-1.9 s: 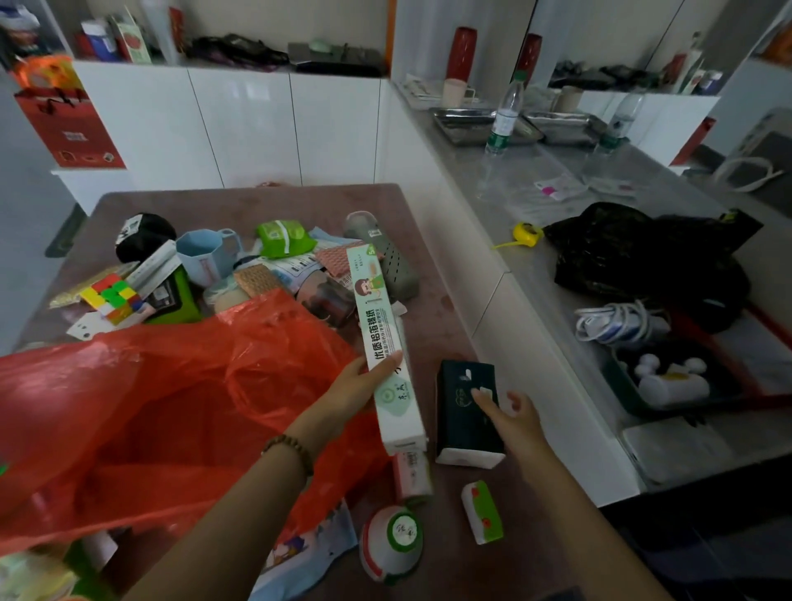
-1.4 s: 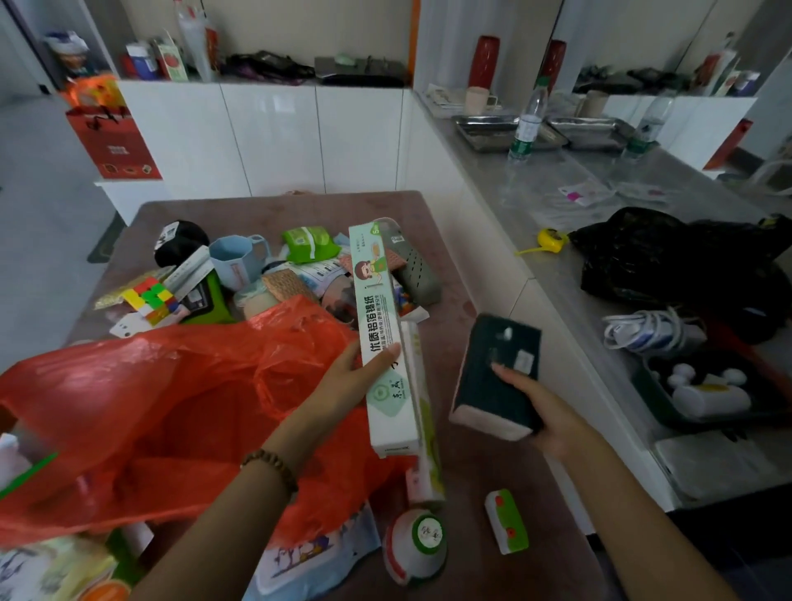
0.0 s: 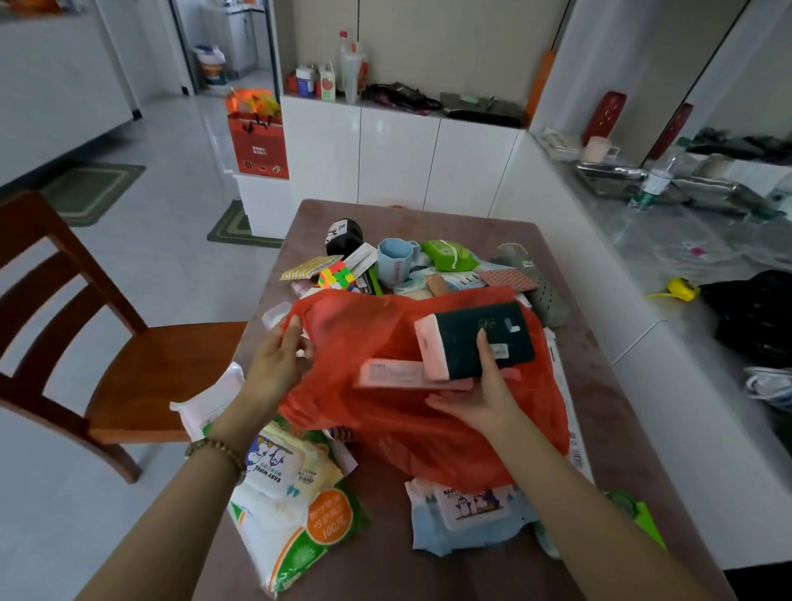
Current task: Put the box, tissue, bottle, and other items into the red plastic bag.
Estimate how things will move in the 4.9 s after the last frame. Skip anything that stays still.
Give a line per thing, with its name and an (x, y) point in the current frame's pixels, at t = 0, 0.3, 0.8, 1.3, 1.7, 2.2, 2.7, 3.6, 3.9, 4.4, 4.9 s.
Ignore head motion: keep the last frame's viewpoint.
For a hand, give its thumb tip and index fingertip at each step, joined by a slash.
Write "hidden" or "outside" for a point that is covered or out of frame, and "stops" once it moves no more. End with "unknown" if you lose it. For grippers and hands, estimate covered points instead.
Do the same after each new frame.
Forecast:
red plastic bag: (421, 384) (425, 379) (436, 379) (420, 380) stops
long white and green box: (415, 374) (444, 355) stops
dark green tissue pack: (476, 341) (413, 388) (424, 387) stops
white and green cling film roll: (567, 403) (567, 403) (567, 403) (541, 412) (534, 411) (570, 402) (542, 368) (395, 347) stops
stack of yellow wipes and green and pink packets: (285, 477) (285, 477) (285, 477) (285, 477) (285, 477) (285, 477) (285, 477) (285, 477) (273, 474) (243, 488) (223, 493)
left hand: (299, 313)/(311, 337) (312, 302)/(327, 331) (403, 290)/(383, 266) (486, 366)/(454, 357) (489, 370)/(471, 367) (476, 350)/(466, 359) (381, 308)/(344, 280) (263, 371)/(257, 360) (250, 450)/(241, 443) (246, 463)/(251, 462) (234, 475)/(237, 462)
right hand: (476, 330)/(441, 350) (438, 356)/(440, 364) (587, 380)/(582, 391) (553, 385)/(544, 411) (535, 378)/(529, 401) (558, 379)/(557, 394) (521, 324)/(501, 361) (364, 450)/(345, 458) (292, 466)/(312, 444) (253, 485)/(297, 439) (237, 482)/(279, 439)

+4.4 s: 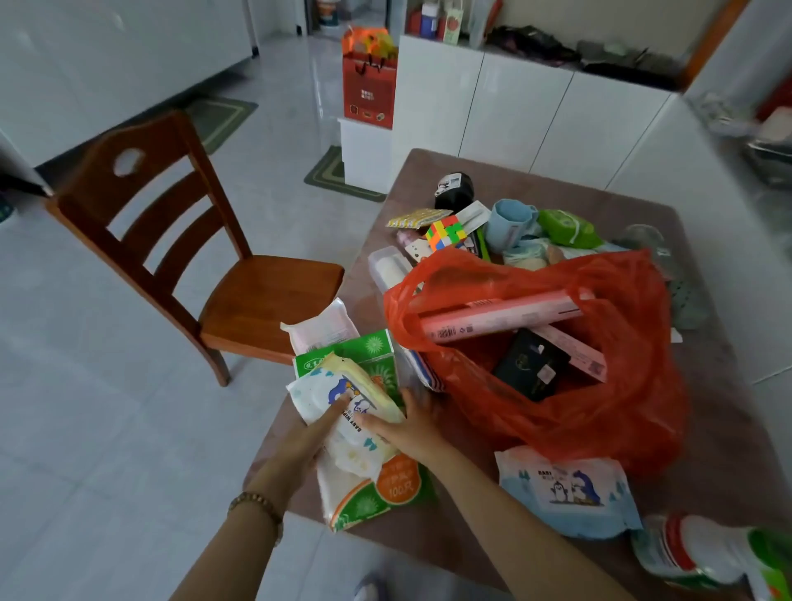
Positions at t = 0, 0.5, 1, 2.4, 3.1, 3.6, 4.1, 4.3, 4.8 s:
red plastic bag: (544, 353) (544, 353) (544, 353) (636, 347) (592, 353) (592, 353) (592, 353) (592, 353) (582, 342)
stack of yellow wipes and green and pink packets: (349, 415) (337, 415) (339, 309) (586, 324) (551, 334) stops
blue striped scouring pad pack: (421, 368) (421, 368) (421, 368) (421, 368) (399, 384) (396, 393) (410, 331) (551, 261) (465, 329)
left hand: (355, 393)/(354, 393) (345, 401)/(342, 390) (321, 275)/(345, 276) (481, 245)/(473, 265) (404, 345)/(383, 353) (405, 390)/(396, 384) (336, 292)/(369, 297) (442, 301)/(408, 269) (504, 371)/(497, 375)
right hand: (358, 414)/(395, 383) (345, 408)/(379, 378) (363, 304)/(385, 265) (605, 312)/(577, 323) (488, 433)/(470, 423) (448, 433)/(440, 421) (421, 345)/(427, 334) (540, 283)/(531, 268) (626, 436)/(602, 430)

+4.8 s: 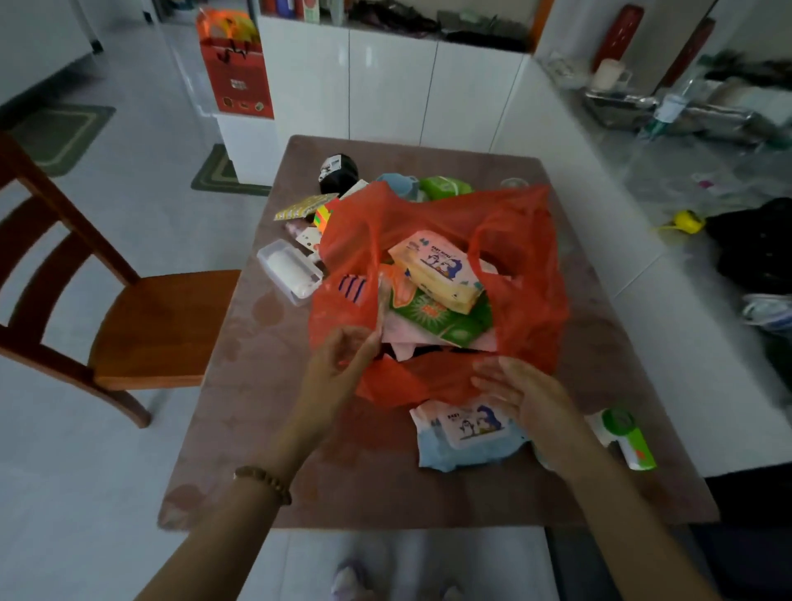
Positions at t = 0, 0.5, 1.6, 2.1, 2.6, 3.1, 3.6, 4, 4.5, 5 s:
red plastic bag: (439, 291) (421, 298) (443, 298) (444, 301) (431, 303) (443, 291) (431, 315) (440, 318) (432, 308) (426, 325)
light blue wet wipes pack: (468, 431) (475, 427) (383, 283) (355, 330) stops
white bottle with green cap: (600, 430) (600, 430) (600, 430) (580, 443) (548, 378) (379, 338) (344, 399) stops
small green and white box: (636, 449) (636, 449) (636, 449) (636, 449) (636, 449) (636, 449) (636, 449) (631, 442) (506, 320) hidden
left hand: (379, 334)/(379, 340) (446, 418)/(435, 419) (330, 283)/(336, 285) (427, 290)/(442, 296) (338, 245)/(352, 262) (355, 244)/(365, 259) (398, 275)/(407, 288) (403, 288)/(426, 311) (355, 240)/(375, 261) (285, 233)/(296, 244)
right hand: (495, 363)/(479, 364) (490, 422)/(484, 426) (436, 302)/(437, 296) (588, 422)/(587, 395) (570, 324)/(579, 300) (406, 288)/(413, 282) (594, 358)/(598, 355) (607, 456)/(624, 429) (502, 337)/(502, 302) (396, 218)/(391, 213)

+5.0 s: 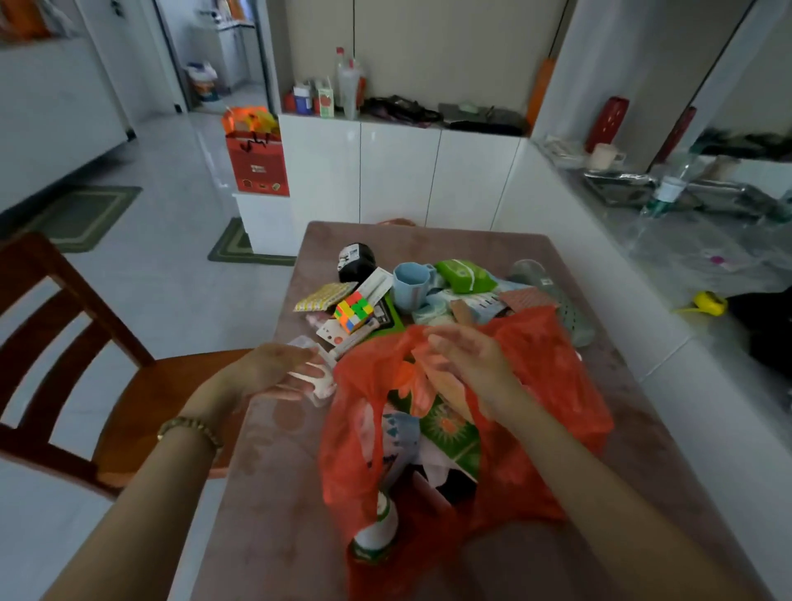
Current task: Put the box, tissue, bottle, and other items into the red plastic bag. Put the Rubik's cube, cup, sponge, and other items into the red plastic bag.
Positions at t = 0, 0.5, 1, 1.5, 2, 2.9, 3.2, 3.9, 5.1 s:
red plastic bag: (458, 434) (464, 431) (464, 431) (464, 431) (456, 443) (435, 435) (429, 411) (429, 411) (454, 436)
lint roller with clear cover: (313, 369) (313, 374) (322, 370) (404, 304) (482, 397) (391, 374) stops
Rubik's cube: (354, 311) (354, 311) (354, 311) (354, 311) (354, 311) (354, 311) (354, 311) (367, 329) (483, 382)
utensil on a white and orange card: (372, 290) (372, 290) (372, 290) (372, 290) (372, 290) (372, 290) (365, 297) (352, 308) (437, 372)
left hand: (316, 352)/(326, 362) (317, 338)/(306, 356) (315, 333)/(312, 349) (352, 296)/(357, 329) (393, 355)/(401, 360) (309, 297)/(298, 347) (351, 280)/(345, 301) (368, 294)/(353, 298) (350, 318)/(358, 327)
right hand: (430, 339)/(424, 333) (354, 312)/(368, 322) (327, 335)/(325, 343) (412, 287)/(404, 288) (521, 388)/(478, 389) (435, 279)/(421, 286) (375, 274)/(387, 298) (359, 294)/(368, 314) (470, 350)/(459, 359)

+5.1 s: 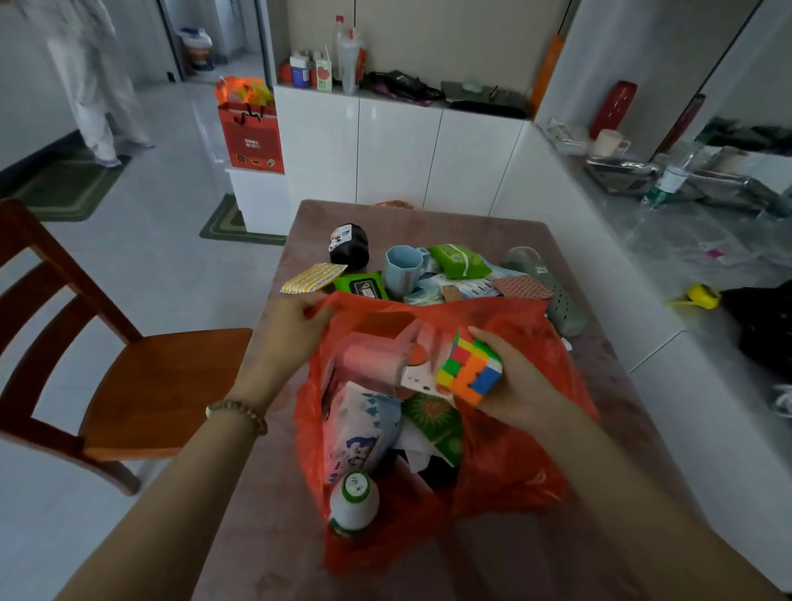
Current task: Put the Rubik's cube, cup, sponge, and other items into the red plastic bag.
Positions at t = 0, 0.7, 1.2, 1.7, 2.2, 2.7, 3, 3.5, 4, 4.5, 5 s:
red plastic bag: (439, 421) (431, 414) (431, 402) (431, 402) (431, 402) (431, 402) (444, 399) (440, 400) (442, 406) (437, 410) (437, 415)
Rubik's cube: (469, 368) (427, 402) (426, 445) (424, 493) (422, 549) (422, 549) (422, 549) (419, 553) (370, 358) (388, 348) (388, 348)
light blue cup: (403, 269) (403, 269) (403, 263) (406, 258) (411, 435) (390, 352) (409, 321) (421, 320) stops
left hand: (335, 300)/(344, 309) (351, 326)/(338, 322) (361, 240)/(357, 257) (334, 258)/(344, 271) (290, 363)/(307, 361) (337, 388)/(331, 397) (330, 363)/(339, 354) (327, 366)/(338, 349) (320, 362)/(328, 348) (322, 358)/(342, 377) (348, 364)/(358, 386)
right hand: (456, 336)/(445, 345) (414, 363)/(433, 359) (409, 245)/(416, 240) (405, 240)/(409, 247) (401, 404)/(419, 411) (405, 321)/(404, 342) (429, 338)/(432, 319) (404, 578)/(401, 507) (370, 372)/(388, 332) (432, 460)/(475, 461) (431, 491)/(437, 506)

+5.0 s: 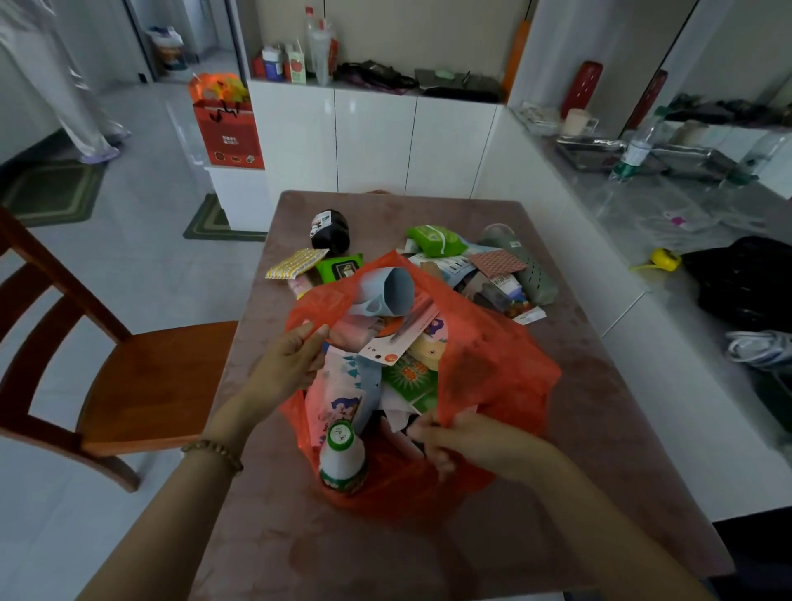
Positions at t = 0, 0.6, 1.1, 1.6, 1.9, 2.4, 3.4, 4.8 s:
red plastic bag: (421, 384) (447, 305) (440, 339) (420, 368) (435, 355) stops
pink woven sponge: (496, 263) hidden hidden hidden hidden (494, 256) (460, 205) (376, 154)
tan woven sponge: (432, 267) (432, 267) (432, 267) (432, 267) (433, 269) (435, 273) (442, 199) hidden
green wipes pack with white stripe: (437, 240) (437, 240) (437, 240) (437, 240) (437, 240) (437, 240) (434, 248) (376, 254)
left hand: (327, 326)/(338, 348) outside/(377, 31) (390, 99)/(405, 135) (357, 208)/(335, 239) (402, 146)/(377, 177) (441, 261)/(423, 275) (414, 186)/(424, 209) (384, 149)/(383, 169)
right hand: (406, 432)/(414, 446) (624, 27)/(633, 18) (529, 156)/(541, 165) (493, 268)/(522, 311) (534, 130)/(530, 200) (492, 250)/(501, 267) (457, 198)/(456, 210) (449, 246)/(436, 265)

